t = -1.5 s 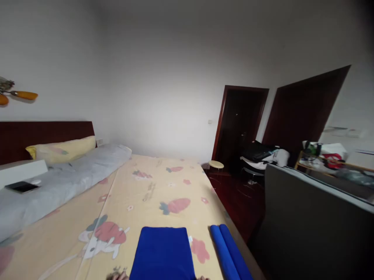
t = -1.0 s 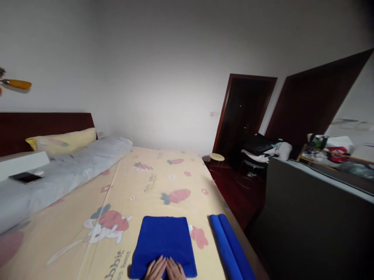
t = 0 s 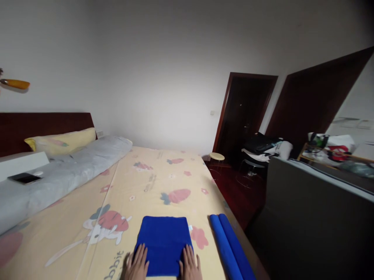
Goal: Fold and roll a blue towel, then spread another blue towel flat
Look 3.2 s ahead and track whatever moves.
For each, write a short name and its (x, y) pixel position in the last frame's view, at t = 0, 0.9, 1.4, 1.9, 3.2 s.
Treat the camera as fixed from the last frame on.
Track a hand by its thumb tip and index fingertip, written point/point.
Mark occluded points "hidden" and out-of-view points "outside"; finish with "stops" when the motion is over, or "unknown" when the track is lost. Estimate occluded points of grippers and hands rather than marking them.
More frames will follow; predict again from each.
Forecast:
left hand: (147, 263)/(151, 248) (152, 257)/(156, 243) (137, 279)/(151, 266) (134, 271)/(141, 267) (151, 256)/(154, 243)
right hand: (178, 261)/(180, 249) (176, 258)/(175, 244) (187, 273)/(181, 268) (194, 274)/(189, 269) (174, 251)/(175, 241)

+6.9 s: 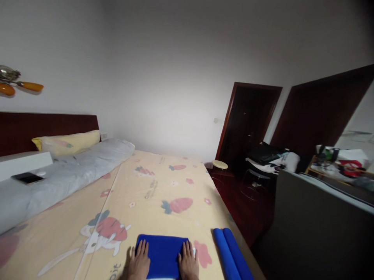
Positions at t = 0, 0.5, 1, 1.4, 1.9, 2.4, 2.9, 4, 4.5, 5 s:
blue towel: (163, 257) (164, 258) (163, 258) (163, 262) (162, 263) (162, 264) (163, 262) (163, 260) (162, 260) (162, 267)
right hand: (180, 254)/(181, 243) (186, 266)/(185, 253) outside/(184, 269) outside/(185, 274) (175, 276)/(171, 260) outside/(176, 259) outside/(179, 269) (180, 255)/(181, 247) (186, 277)/(179, 261) (182, 271)/(179, 251)

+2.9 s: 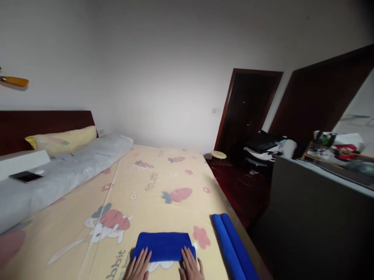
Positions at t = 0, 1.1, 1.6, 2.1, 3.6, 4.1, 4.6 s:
blue towel: (164, 247) (164, 245) (163, 245) (164, 251) (172, 257) (172, 266) (218, 222)
right hand: (180, 266)/(179, 251) (180, 240)/(181, 233) (186, 258)/(180, 245) (183, 253)/(179, 236) (173, 248)/(169, 234) (176, 263)/(172, 247) (222, 201)/(220, 194)

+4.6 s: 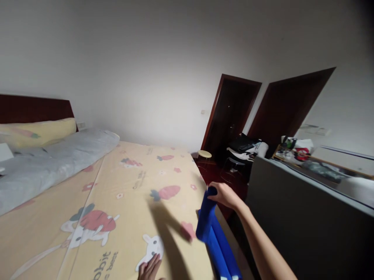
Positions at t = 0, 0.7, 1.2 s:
blue towel: (206, 215) (217, 235) (215, 235)
right hand: (210, 195)/(209, 189) (227, 261)/(231, 259) (215, 252)/(227, 239)

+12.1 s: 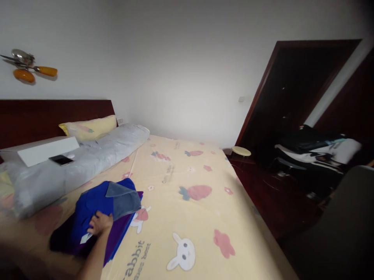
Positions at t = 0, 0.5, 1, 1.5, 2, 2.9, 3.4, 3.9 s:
blue towel: (91, 210) (136, 231) (194, 257) (192, 252) (193, 263) (189, 257) (188, 225) (192, 226)

